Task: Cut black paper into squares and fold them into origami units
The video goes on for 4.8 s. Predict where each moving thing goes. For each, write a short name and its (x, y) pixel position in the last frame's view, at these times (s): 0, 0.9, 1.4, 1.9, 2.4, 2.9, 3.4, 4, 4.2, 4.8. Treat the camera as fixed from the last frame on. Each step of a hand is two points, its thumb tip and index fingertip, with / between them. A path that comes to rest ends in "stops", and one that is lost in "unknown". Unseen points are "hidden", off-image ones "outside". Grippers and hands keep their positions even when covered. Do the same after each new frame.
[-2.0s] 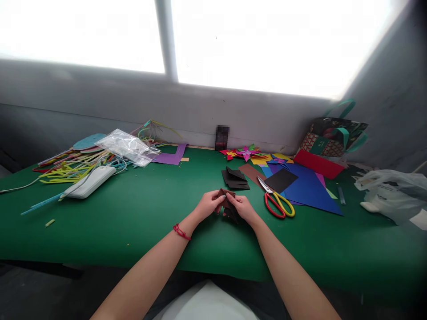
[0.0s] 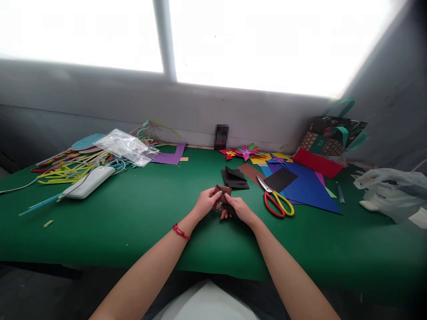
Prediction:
left hand: (223, 192)/(226, 194) (219, 188)/(222, 191) (219, 189)/(223, 188) (214, 183)/(218, 189) (218, 187)/(217, 186) (221, 189)/(221, 188) (220, 189)/(223, 193) (220, 188)/(223, 193) (221, 189)/(225, 194) (223, 191)/(227, 195)
right hand: (228, 195)/(217, 207) (230, 194)/(218, 204) (228, 196)/(222, 208) (229, 193)/(226, 202) (226, 198)/(225, 185) (229, 194)/(227, 199) (227, 196)/(224, 204) (227, 196)/(224, 205) (227, 196)/(223, 207) (227, 196)/(219, 209)

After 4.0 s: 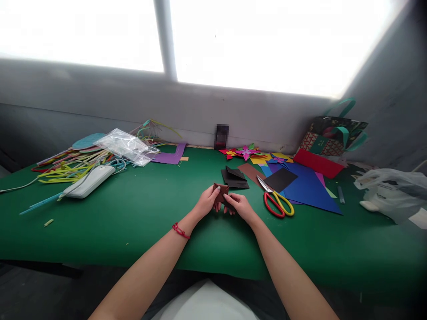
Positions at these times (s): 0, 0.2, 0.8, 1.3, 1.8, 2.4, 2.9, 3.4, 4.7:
brown and black origami piece: (222, 193) (223, 193) (225, 195) (226, 191) (219, 183) (207, 184) (198, 180) (192, 164) (192, 164)
folded black paper: (235, 173) (235, 173) (235, 173) (235, 173) (235, 173) (235, 173) (235, 173) (235, 173) (225, 186)
left hand: (220, 188)/(223, 193) (221, 189)/(225, 193) (223, 190)/(227, 195) (220, 187)/(224, 193) (213, 184)/(210, 181) (203, 183)/(193, 175) (199, 187)/(202, 179) (203, 189)/(206, 182) (217, 182)/(220, 185)
right hand: (227, 196)/(224, 205) (227, 195)/(223, 207) (227, 196)/(219, 209) (233, 189)/(225, 202) (233, 190)/(231, 183) (232, 192)/(227, 191) (231, 193)/(226, 193) (231, 192)/(226, 194) (235, 189)/(231, 199)

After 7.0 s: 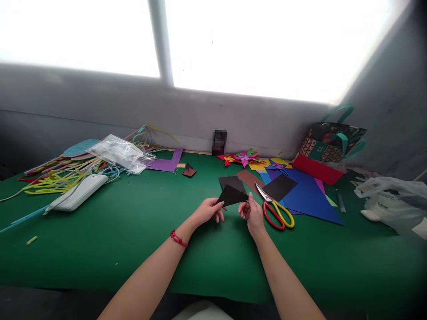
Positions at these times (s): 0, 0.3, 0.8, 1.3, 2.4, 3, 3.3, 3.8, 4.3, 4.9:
folded black paper: (232, 196) (233, 194) (230, 184) (219, 179) (220, 181) (218, 180) (217, 180) (218, 180) stops
left hand: (225, 203)/(226, 209) (224, 200)/(225, 209) (219, 192)/(221, 196) (213, 184)/(218, 190) (214, 182)/(215, 187) (215, 187)/(215, 181) (214, 185)/(212, 183) (212, 182)/(212, 175) (212, 181)/(214, 180) (214, 178)/(217, 186)
right hand: (251, 196)/(244, 208) (252, 195)/(243, 207) (233, 187)/(226, 194) (222, 191)/(222, 176) (229, 183)/(228, 180) (224, 185)/(223, 183) (224, 184)/(224, 184) (227, 181)/(228, 178) (228, 179)/(226, 183) (227, 179)/(226, 183)

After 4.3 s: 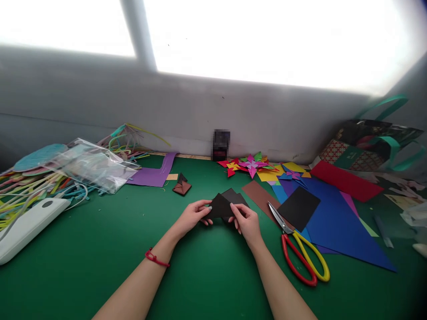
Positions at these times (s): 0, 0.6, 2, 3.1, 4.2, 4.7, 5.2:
left hand: (212, 209)/(215, 204) (214, 207)/(218, 216) (210, 202)/(214, 206) (213, 208)/(215, 206) (215, 208)/(219, 202) (213, 205)/(217, 202) (214, 208)/(219, 204)
right hand: (235, 207)/(230, 209) (232, 206)/(231, 210) (225, 213)/(225, 197) (222, 219)/(220, 213) (226, 210)/(225, 214) (221, 214)/(223, 213) (223, 212)/(226, 216)

